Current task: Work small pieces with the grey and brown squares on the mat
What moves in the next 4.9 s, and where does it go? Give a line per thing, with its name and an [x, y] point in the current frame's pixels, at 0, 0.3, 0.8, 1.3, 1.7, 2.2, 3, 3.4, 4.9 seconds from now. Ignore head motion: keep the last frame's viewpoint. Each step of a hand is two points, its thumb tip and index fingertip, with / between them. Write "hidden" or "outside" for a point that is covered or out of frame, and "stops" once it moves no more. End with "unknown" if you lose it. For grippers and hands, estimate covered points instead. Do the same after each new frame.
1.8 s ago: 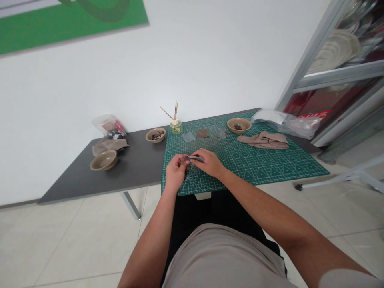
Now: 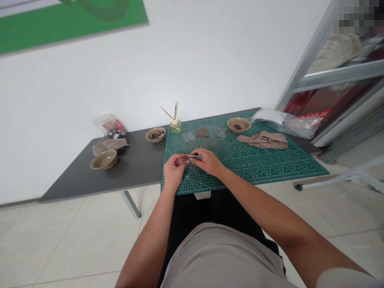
right hand: [191, 160]/[190, 158] [190, 160]/[190, 158] [191, 159]/[191, 158] [194, 154]/[192, 153] [193, 157]/[188, 156] [192, 161]/[184, 156] stops

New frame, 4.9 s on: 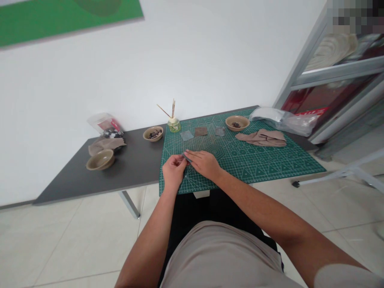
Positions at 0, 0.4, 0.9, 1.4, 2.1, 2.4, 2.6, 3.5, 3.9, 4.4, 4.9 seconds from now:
grey sandpaper square: [187, 157] [188, 157] [190, 156] [194, 162] [195, 165] stops
small dark workpiece: hidden hidden [183, 158] [176, 153] [195, 161] stops
left hand: [186, 158]/[184, 159] [186, 158]/[183, 158] [185, 157]/[182, 157] [178, 154]/[176, 152] [192, 166]/[193, 162] [194, 168]/[194, 160] stops
right hand: [190, 160]/[182, 155] [191, 160]/[182, 154] [193, 157]/[187, 149] [195, 160]/[196, 148] [195, 164]/[193, 162] [195, 164]/[194, 165] stops

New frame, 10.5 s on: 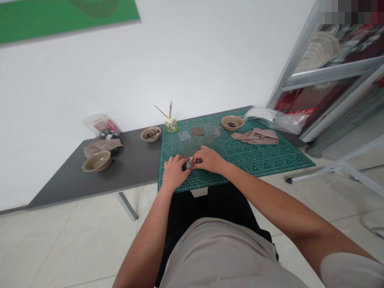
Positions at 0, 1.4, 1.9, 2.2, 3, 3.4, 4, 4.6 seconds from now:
grey sandpaper square: [190, 163] [189, 155] [168, 139] [170, 145] stops
small dark workpiece: [194, 160] [213, 149] [214, 149] [217, 144] [173, 149] [176, 157] [178, 158] [171, 155]
left hand: [192, 167]/[190, 160] [188, 158]/[186, 156] [166, 144]/[168, 142] [171, 149]/[170, 144] [173, 147]/[173, 148] [179, 156]/[178, 156] [181, 159]/[179, 157] [175, 154]/[176, 154]
right hand: [192, 165]/[195, 166] [211, 154]/[211, 148] [213, 153]/[211, 149] [217, 147]/[215, 144] [175, 152]/[173, 149] [168, 115]/[174, 110] [164, 111]/[167, 115] [165, 109]/[167, 112]

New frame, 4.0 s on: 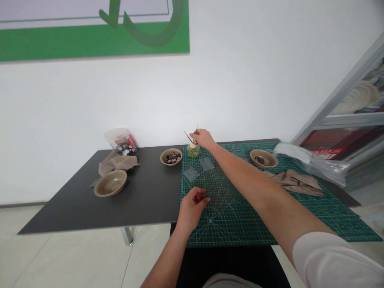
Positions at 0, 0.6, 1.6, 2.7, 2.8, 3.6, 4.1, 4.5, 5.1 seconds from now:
pair of thin wooden sticks: [196, 135] [197, 134] [234, 185] [232, 188] [232, 187] [233, 189] [234, 188] [234, 187] [215, 136]
left hand: [210, 199]/[207, 194] [204, 192]/[203, 190] [210, 197]/[203, 190] [212, 200]/[205, 195] [212, 201]/[204, 198] [212, 201]/[205, 198] [213, 202]/[206, 198] [213, 201]/[207, 196] [210, 202]/[210, 198]
right hand: [190, 134]/[192, 138] [192, 133]/[193, 136] [238, 176]/[233, 181] [234, 179]/[231, 183] [234, 178]/[232, 183] [235, 179]/[233, 184] [236, 179]/[235, 184] [237, 180]/[236, 183] [212, 129]/[212, 134]

